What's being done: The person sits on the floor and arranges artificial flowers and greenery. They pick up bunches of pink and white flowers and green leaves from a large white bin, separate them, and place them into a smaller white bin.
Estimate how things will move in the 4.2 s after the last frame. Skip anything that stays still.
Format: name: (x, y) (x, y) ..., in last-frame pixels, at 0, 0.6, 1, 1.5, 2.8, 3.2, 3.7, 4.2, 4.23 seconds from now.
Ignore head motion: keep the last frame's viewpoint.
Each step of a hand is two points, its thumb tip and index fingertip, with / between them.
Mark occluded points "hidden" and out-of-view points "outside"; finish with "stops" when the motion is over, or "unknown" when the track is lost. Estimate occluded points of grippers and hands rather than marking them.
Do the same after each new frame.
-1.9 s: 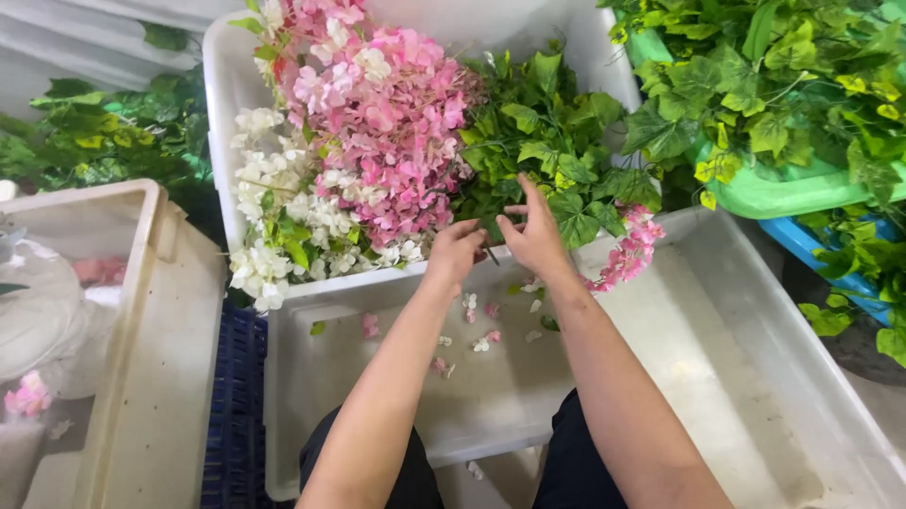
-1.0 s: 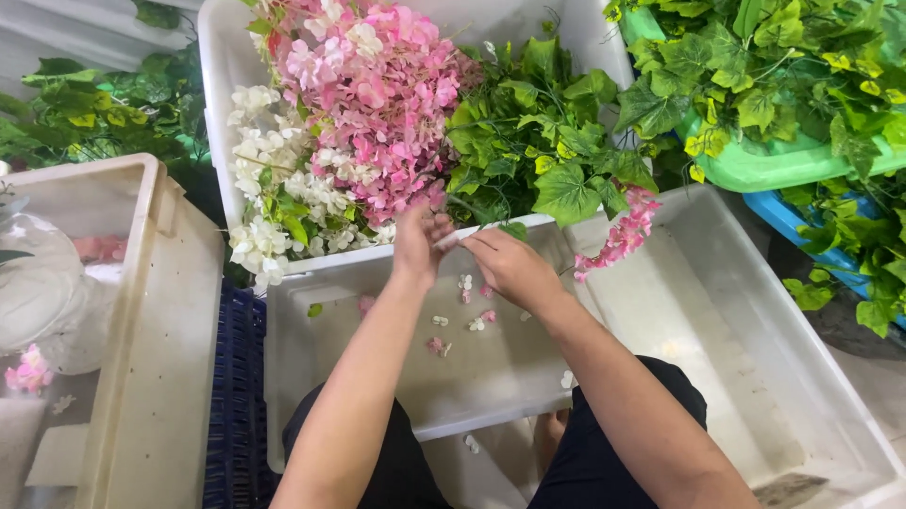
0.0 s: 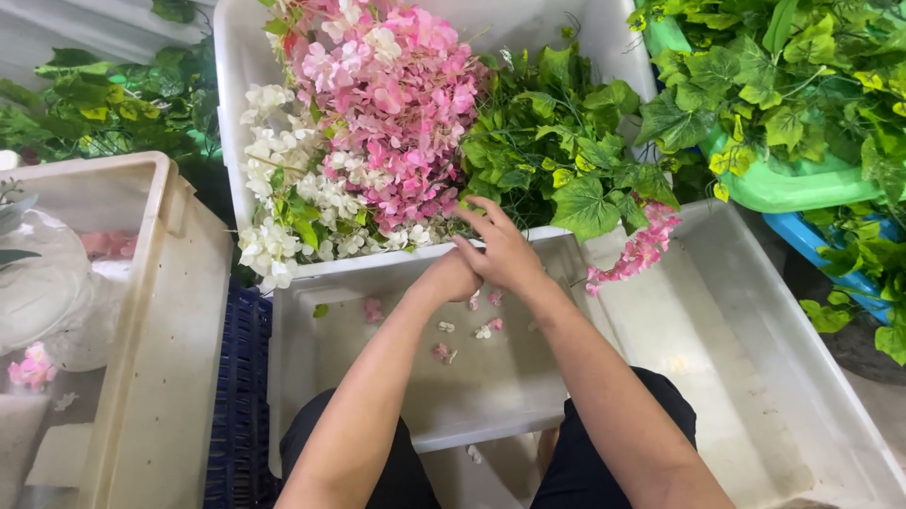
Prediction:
light green leafy branch: hidden hidden hidden hidden (519, 191) (512, 195) (481, 198) (485, 123) (475, 125)
left hand: (467, 269)/(470, 272) (442, 241)/(445, 243) (464, 229)/(457, 226) (463, 235)/(465, 253) (480, 251)/(471, 216) (459, 235)/(457, 212) (378, 198)/(379, 194) (481, 230)/(473, 211) (479, 229)/(474, 212)
right hand: (455, 239)/(454, 212) (645, 159)/(633, 130) (464, 274)/(450, 260) (563, 197)/(588, 165) (468, 244)/(462, 216) (560, 214)/(548, 189) (534, 215)/(529, 191) (504, 222)/(520, 200) (495, 227)/(511, 206)

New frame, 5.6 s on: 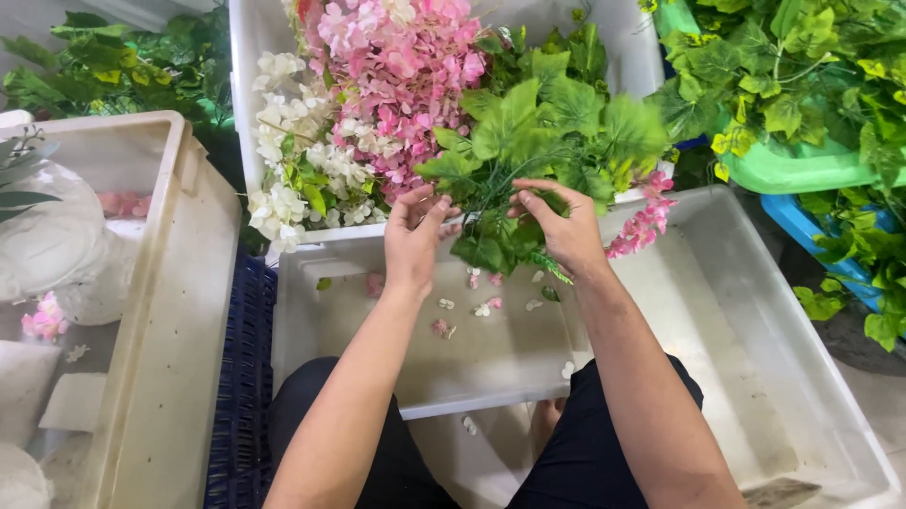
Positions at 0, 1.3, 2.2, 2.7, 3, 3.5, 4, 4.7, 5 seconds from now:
small dark green ivy sprig: (493, 243) (686, 275) (774, 408) (723, 432) (724, 438) (737, 447) stops
light green leafy branch: (541, 144) (523, 185) (523, 185) (523, 185) (523, 185) (523, 185) (523, 185) (523, 185) (526, 150)
left hand: (443, 204)/(432, 189) (629, 272)/(647, 247) (749, 387)/(753, 384) (709, 440)/(707, 434) (713, 434)/(711, 425) (779, 401)/(774, 387) (657, 291)/(655, 257) (490, 222)/(480, 209) (483, 223)/(478, 216)
right hand: (522, 194)/(517, 184) (761, 287)/(763, 250) (779, 418)/(776, 410) (712, 453)/(711, 443) (713, 458)/(723, 448) (774, 397)/(778, 389) (668, 281)/(671, 267) (502, 219)/(498, 211) (499, 229)/(492, 207)

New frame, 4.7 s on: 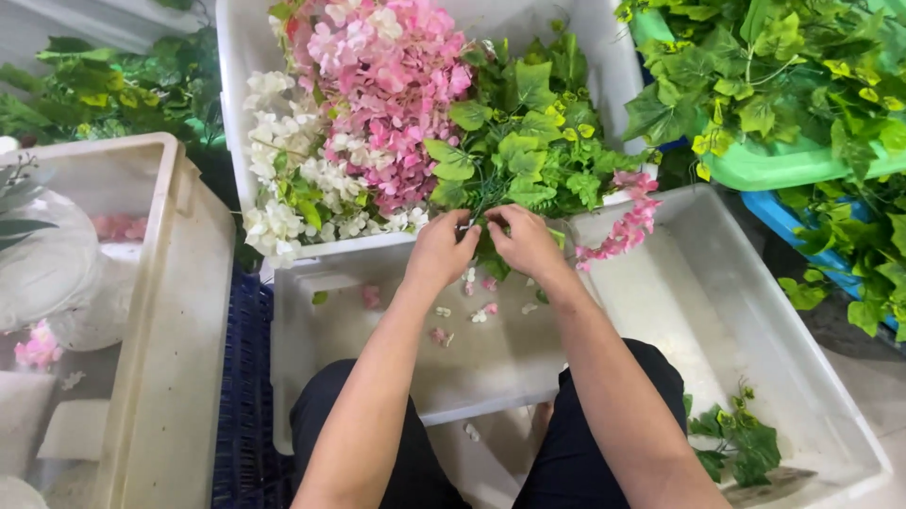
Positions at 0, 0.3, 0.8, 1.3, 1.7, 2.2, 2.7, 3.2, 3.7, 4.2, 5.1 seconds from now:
light green leafy branch: (512, 156) (511, 155) (528, 132) (512, 121) (469, 114) (479, 126) (506, 137) (503, 142) (536, 145) (542, 149) (504, 133)
left hand: (479, 227)/(468, 214) (471, 229)/(467, 222) (446, 203)/(462, 196) (460, 219)/(471, 207) (436, 208)/(445, 199) (442, 201)/(460, 218) (459, 206)/(469, 215) (450, 206)/(463, 213) (467, 211)/(480, 225) (461, 216)/(478, 220) (454, 209)/(468, 213)
right hand: (490, 224)/(486, 216) (488, 233)/(480, 212) (495, 201)/(498, 224) (487, 200)/(482, 205) (461, 250)/(455, 239) (512, 189)/(520, 165) (490, 199)/(489, 190) (481, 209)/(480, 204) (491, 197)/(490, 184) (492, 216)/(489, 203) (496, 193)/(501, 185)

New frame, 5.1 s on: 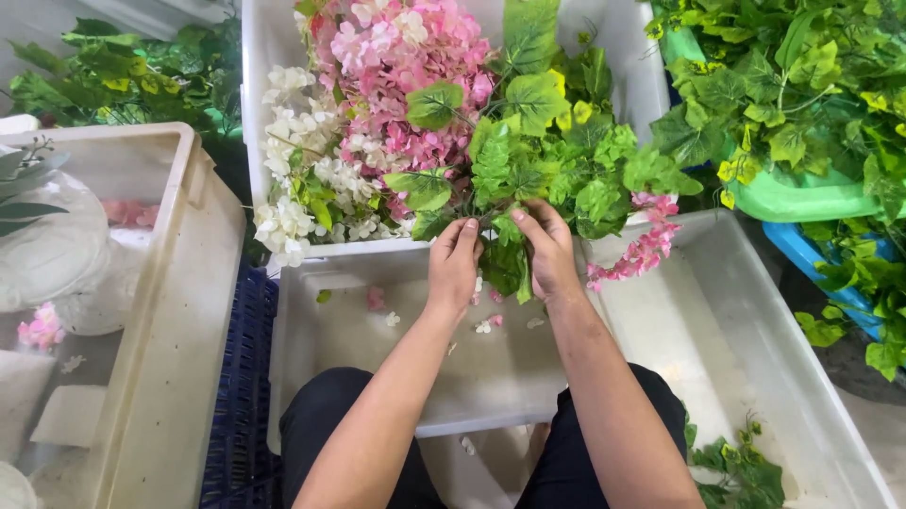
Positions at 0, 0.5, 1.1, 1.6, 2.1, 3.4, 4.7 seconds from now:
light green leafy branch: (527, 148) (512, 135) (497, 134) (494, 137) (502, 142) (507, 148) (516, 152)
left hand: (471, 224)/(485, 229) (453, 214)/(467, 217) (439, 212)/(450, 217) (438, 211)/(449, 215) (445, 212)/(456, 216) (439, 208)/(449, 216) (452, 211)/(465, 219)
right hand: (516, 211)/(521, 203) (509, 220)/(512, 210) (512, 219)/(516, 206) (527, 214)/(530, 226) (507, 219)/(516, 218) (589, 189)/(568, 184) (582, 221)/(597, 190)

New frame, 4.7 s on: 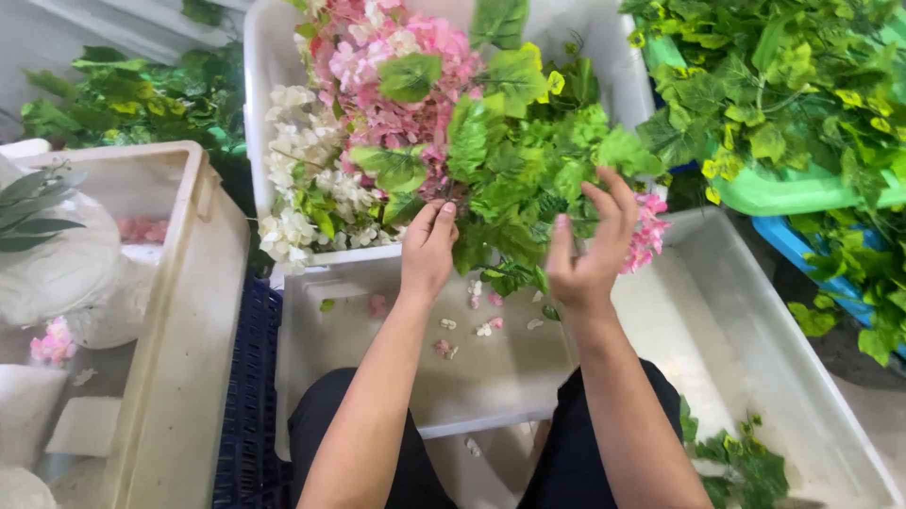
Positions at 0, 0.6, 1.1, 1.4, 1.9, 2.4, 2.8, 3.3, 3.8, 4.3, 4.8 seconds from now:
light green leafy branch: (507, 148) (826, 262) (890, 396) (833, 427) (784, 436) (752, 435) (723, 432) (727, 434) (738, 441) stops
left hand: (449, 208)/(462, 215) (716, 319)/(723, 321) (866, 411)/(842, 402) (828, 421)/(808, 416) (765, 412)/(758, 420) (741, 414)/(725, 417) (716, 429)/(700, 421) (730, 434)/(723, 415) (785, 382)/(785, 352) (646, 283)/(645, 238) (538, 276)/(543, 251)
right hand: (570, 211)/(582, 181) (751, 317)/(772, 274) (880, 399)/outside (830, 409)/(838, 397) (780, 411)/(784, 402) (746, 412)/(751, 405) (716, 419)/(722, 413) (717, 435)/(729, 427) (780, 383)/(812, 374) (650, 279)/(673, 243) (565, 247)/(563, 231)

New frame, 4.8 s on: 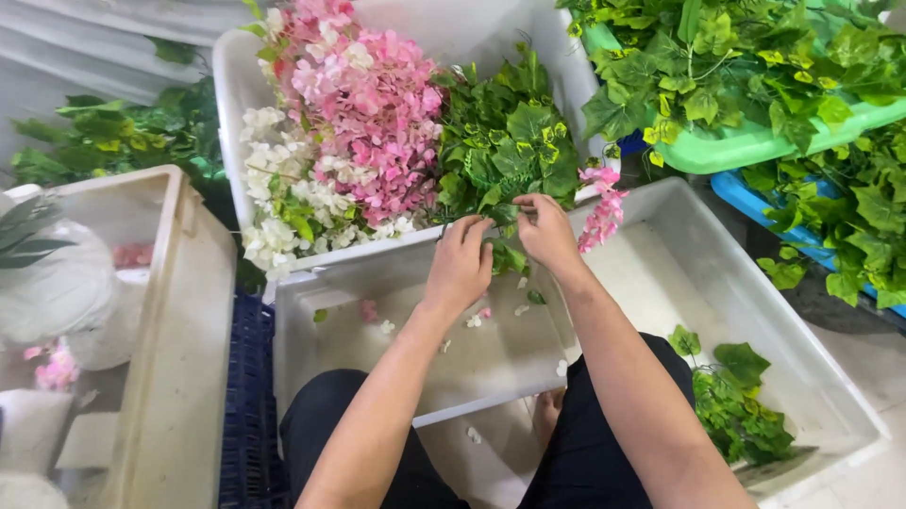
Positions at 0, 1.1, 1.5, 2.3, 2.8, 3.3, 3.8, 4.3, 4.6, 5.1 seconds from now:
large-leaf ivy sprig: (521, 163) (515, 155) (525, 154) (501, 125) (389, 123) (434, 108) (401, 125) (540, 160) (559, 182) (555, 178)
left hand: (489, 244)/(491, 221) (456, 225)/(450, 201) (446, 213)/(439, 183) (441, 209)/(436, 209) (418, 194)/(425, 200) (450, 201)/(448, 203) (457, 208)/(455, 209) (454, 211)/(459, 202) (459, 215)/(465, 209) (456, 215)/(464, 212)
right hand: (517, 218)/(513, 204) (513, 176)/(527, 162) (519, 174)/(538, 163) (488, 193)/(474, 158) (459, 193)/(476, 154) (458, 201)/(459, 191) (454, 202)/(453, 198) (466, 191)/(465, 176) (471, 192)/(470, 193) (479, 191)/(471, 193)

